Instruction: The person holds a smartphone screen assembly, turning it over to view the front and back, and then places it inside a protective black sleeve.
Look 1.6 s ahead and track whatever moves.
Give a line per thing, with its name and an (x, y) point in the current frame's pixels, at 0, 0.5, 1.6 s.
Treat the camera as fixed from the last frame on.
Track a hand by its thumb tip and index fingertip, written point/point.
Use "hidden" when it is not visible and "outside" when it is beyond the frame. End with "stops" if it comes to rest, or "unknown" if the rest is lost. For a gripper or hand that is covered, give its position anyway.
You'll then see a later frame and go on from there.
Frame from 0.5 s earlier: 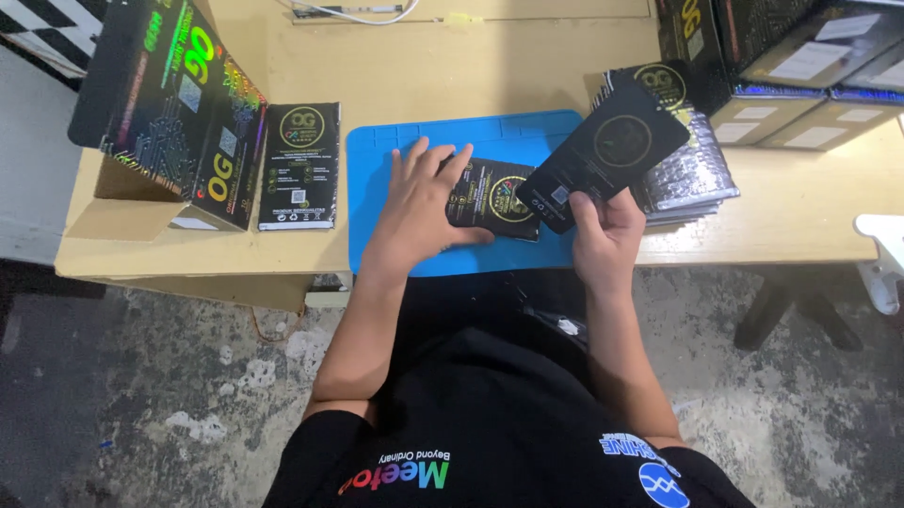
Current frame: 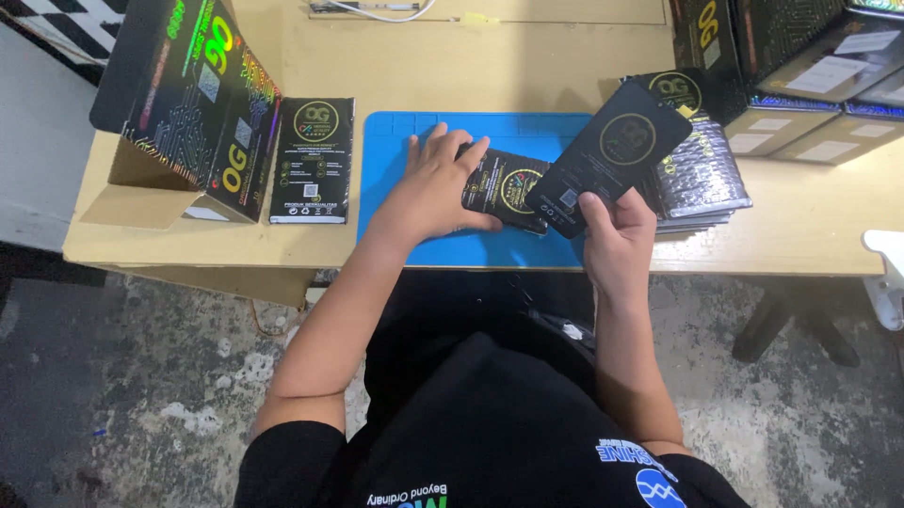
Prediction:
black smartphone screen assembly: (610, 157) (622, 151) (660, 165)
black protective sleeve with gold logo: (492, 185) (497, 180) (531, 234)
left hand: (497, 230)/(485, 142) (487, 227)/(489, 139) (519, 283)/(510, 185)
right hand: (591, 197)/(583, 173) (597, 186)/(588, 167) (613, 204)/(603, 209)

